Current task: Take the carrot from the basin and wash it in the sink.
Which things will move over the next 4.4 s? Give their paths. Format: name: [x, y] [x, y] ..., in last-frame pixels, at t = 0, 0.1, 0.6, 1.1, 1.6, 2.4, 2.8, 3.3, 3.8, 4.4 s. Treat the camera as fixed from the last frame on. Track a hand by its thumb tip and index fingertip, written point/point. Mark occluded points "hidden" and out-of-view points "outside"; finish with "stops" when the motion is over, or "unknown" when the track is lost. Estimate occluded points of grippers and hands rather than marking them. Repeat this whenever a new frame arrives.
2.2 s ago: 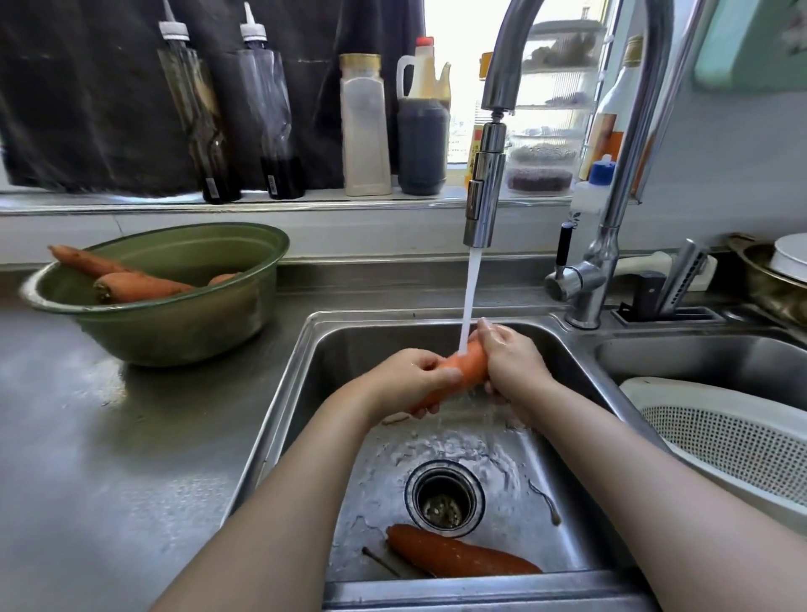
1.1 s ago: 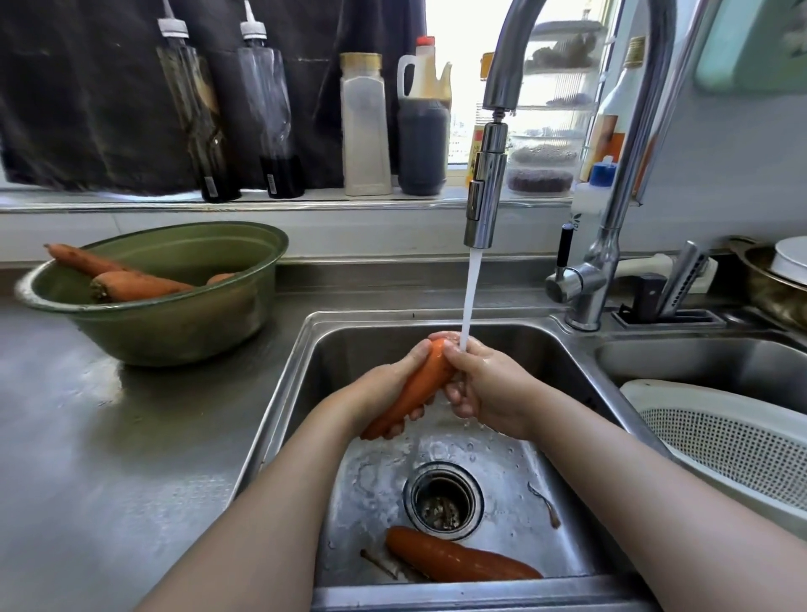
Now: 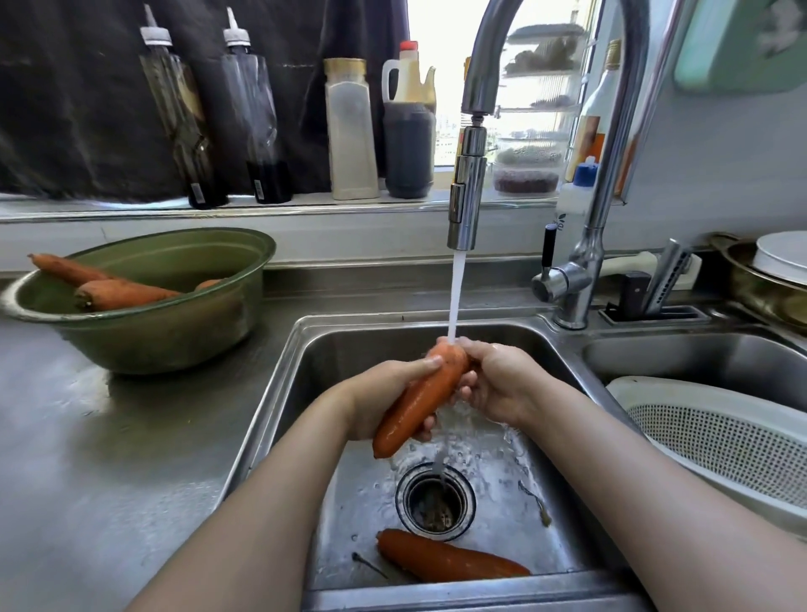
short thick carrot: [421, 399] [418, 389] [423, 397] [420, 391] [411, 393] [414, 371] [416, 370] [424, 381] stops
left hand: [444, 360]/[460, 387] [439, 346]/[455, 375] [433, 357]/[455, 381] [427, 356]/[446, 384] [419, 368]/[418, 376] [422, 362]/[426, 357] [426, 362]/[426, 358] [437, 352]/[425, 385] [432, 341]/[413, 377] [415, 341]/[412, 371]
right hand: [454, 339]/[432, 347] [453, 332]/[429, 334] [441, 358]/[426, 341] [444, 351]/[426, 348] [440, 370]/[424, 368] [442, 362]/[431, 353] [443, 362]/[433, 356] [442, 344]/[428, 356] [442, 346]/[426, 359] [434, 345]/[425, 352]

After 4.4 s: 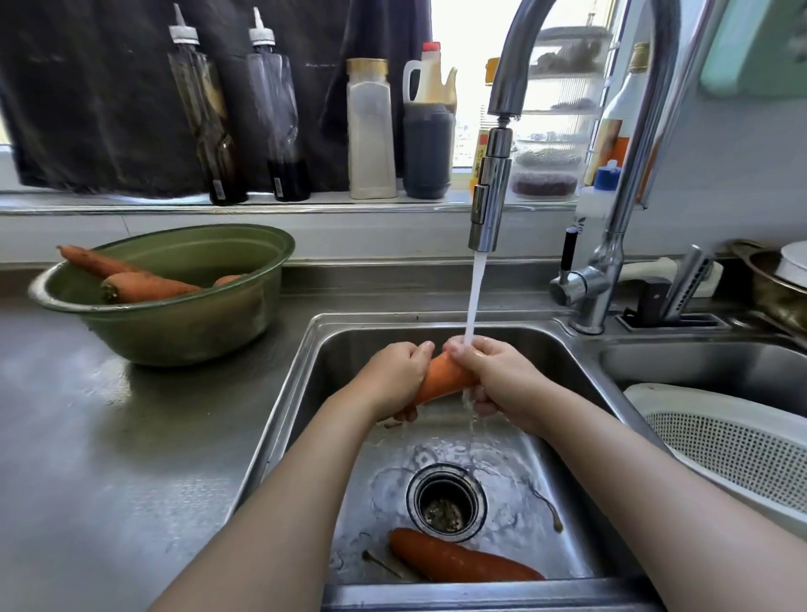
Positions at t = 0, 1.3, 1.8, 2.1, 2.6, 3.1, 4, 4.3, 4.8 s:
short thick carrot: [438, 380] [441, 379] [436, 376] [432, 374] [439, 381] [447, 383] [462, 376] [493, 375] [493, 398]
left hand: [431, 341]/[428, 372] [434, 338]/[424, 384] [431, 335]/[425, 378] [465, 361]/[454, 366] [446, 326]/[461, 385] [452, 338]/[462, 394] [458, 361]/[469, 393] [462, 341]/[489, 359] [464, 337]/[480, 341]
right hand: [451, 346]/[441, 353] [460, 337]/[440, 351] [466, 333]/[441, 344] [465, 337]/[448, 336] [461, 332]/[443, 322] [466, 334]/[456, 329] [493, 329]/[479, 347] [525, 380]/[508, 385] [484, 386]/[475, 413]

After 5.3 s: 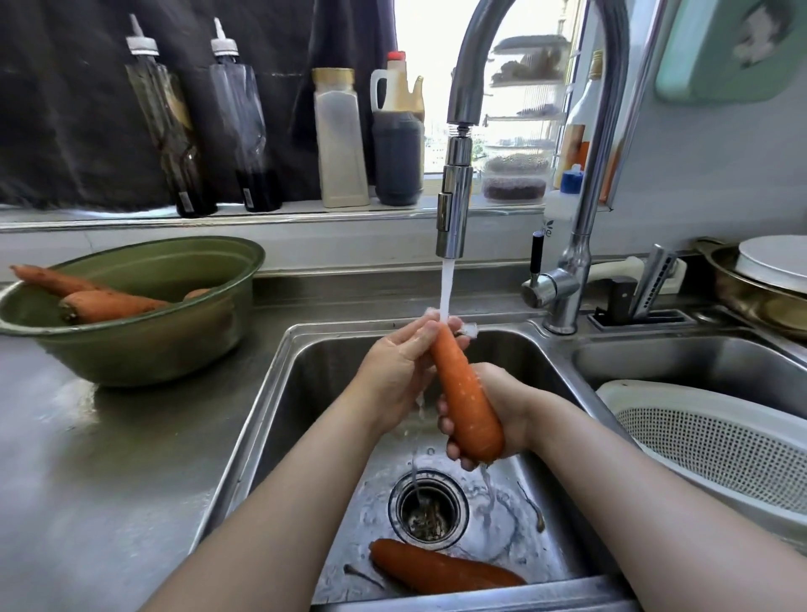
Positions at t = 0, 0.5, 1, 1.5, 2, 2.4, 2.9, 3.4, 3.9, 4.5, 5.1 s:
short thick carrot: [464, 395] [462, 401] [459, 396] [455, 372] [471, 380] [447, 373] [428, 386] [397, 399] [405, 386] [415, 371] [408, 381]
left hand: [435, 324]/[449, 316] [428, 340]/[438, 336] [426, 406]/[436, 379] [448, 409]/[440, 403] [457, 374]/[454, 364] [471, 371]/[460, 400] [404, 359]/[415, 379] [403, 366]/[410, 420] [411, 419]/[393, 414] [423, 393]/[410, 396] [416, 398]/[407, 408]
right hand: [439, 377]/[444, 417] [436, 346]/[422, 394] [458, 422]/[457, 417] [463, 379]/[455, 363] [471, 409]/[472, 397] [451, 377]/[447, 359] [430, 406]/[448, 390] [408, 351]/[410, 368] [394, 394]/[404, 382] [431, 369]/[424, 355] [414, 373]/[410, 361]

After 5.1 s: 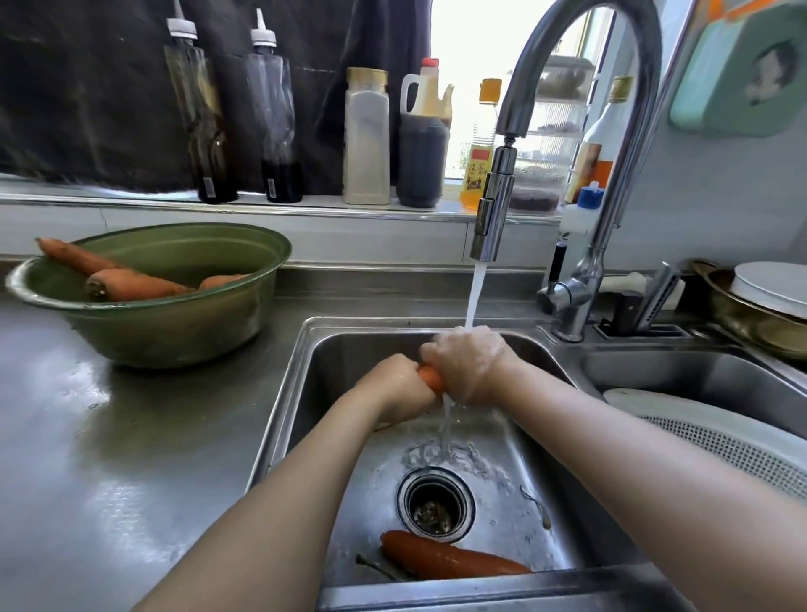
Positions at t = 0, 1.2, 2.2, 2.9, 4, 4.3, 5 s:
short thick carrot: [430, 377] [443, 374] [469, 409] [447, 496] stops
long tapered carrot: [221, 281] [221, 281] [221, 281] [221, 281] [212, 284] [235, 256] [417, 322]
left hand: [435, 394]/[426, 404] [443, 354]/[460, 392] [440, 388]/[436, 403] [431, 453]/[420, 454] [185, 273]/[195, 247] [211, 260]/[207, 207] [400, 330]/[404, 302]
right hand: [433, 370]/[428, 359] [469, 341]/[456, 342] [476, 386]/[487, 412] [434, 477]/[437, 479] [193, 274]/[239, 279] [246, 223]/[247, 220] [446, 316]/[444, 324]

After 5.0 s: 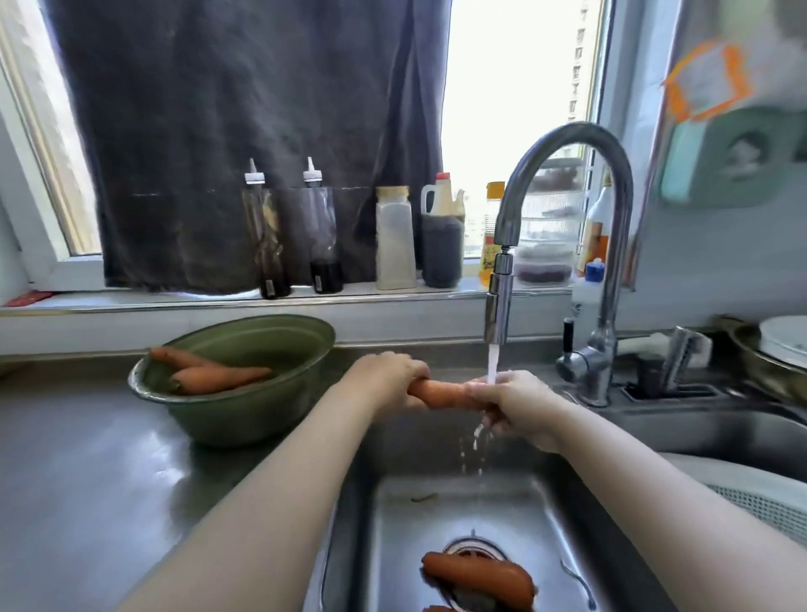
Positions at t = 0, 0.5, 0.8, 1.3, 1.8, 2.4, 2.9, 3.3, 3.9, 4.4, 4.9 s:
long tapered carrot: [444, 395] [480, 461] [482, 462] [478, 462] [505, 475] [499, 480] [501, 480] [510, 475] [508, 470] [462, 464] [460, 460]
left hand: [427, 405]/[430, 378] [477, 438]/[483, 459] [472, 452]/[483, 464] [458, 439]/[462, 454] [467, 414]/[482, 434] [475, 409]/[476, 404] [486, 413]/[484, 406] [478, 417]/[481, 413] [498, 443]/[482, 411] [442, 408]/[452, 398] [438, 407]/[434, 398]
right hand: [467, 390]/[467, 397] [491, 415]/[505, 425] [486, 435]/[499, 441] [487, 427]/[494, 461] [475, 432]/[477, 468] [480, 414]/[463, 459] [488, 400]/[459, 439] [495, 402]/[474, 403] [493, 401]/[470, 418] [501, 440]/[484, 411] [486, 430]/[468, 432]

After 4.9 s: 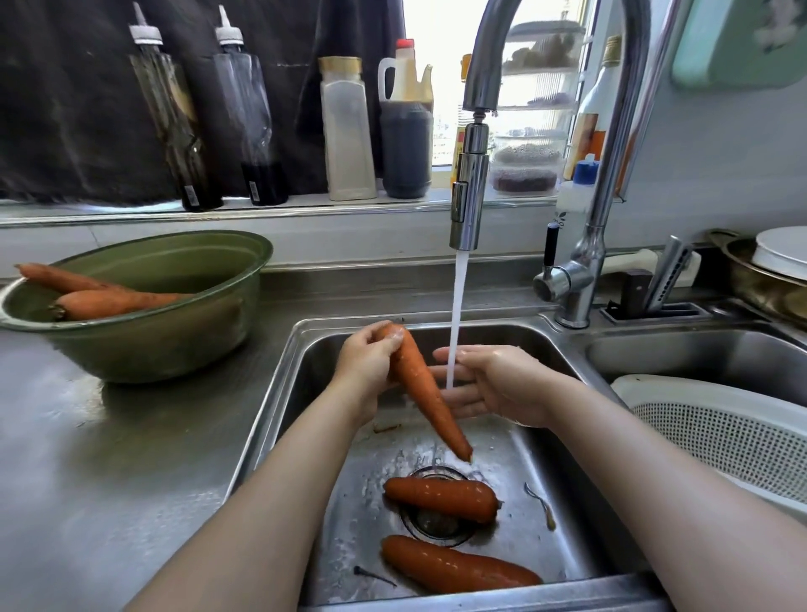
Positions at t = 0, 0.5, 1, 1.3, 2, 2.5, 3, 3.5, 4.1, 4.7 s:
long tapered carrot: [424, 390] [428, 377] [445, 377] [431, 403] [453, 402] [449, 398] [450, 379] [452, 372] [443, 361] [441, 378]
left hand: [399, 333]/[396, 323] [399, 348]/[392, 351] [411, 373]/[427, 413] [432, 404]/[441, 433] [463, 373]/[467, 371] [467, 382]/[471, 385] [447, 366]/[459, 382] [435, 357]/[448, 370] [421, 346]/[419, 341] [412, 328]/[415, 322]
right hand: [453, 357]/[433, 359] [433, 385]/[439, 382] [486, 333]/[480, 323] [424, 353]/[423, 342] [458, 315]/[436, 312] [457, 316]/[447, 330] [456, 340]/[453, 341] [438, 373]/[449, 364] [454, 355]/[485, 344] [436, 370]/[435, 394]

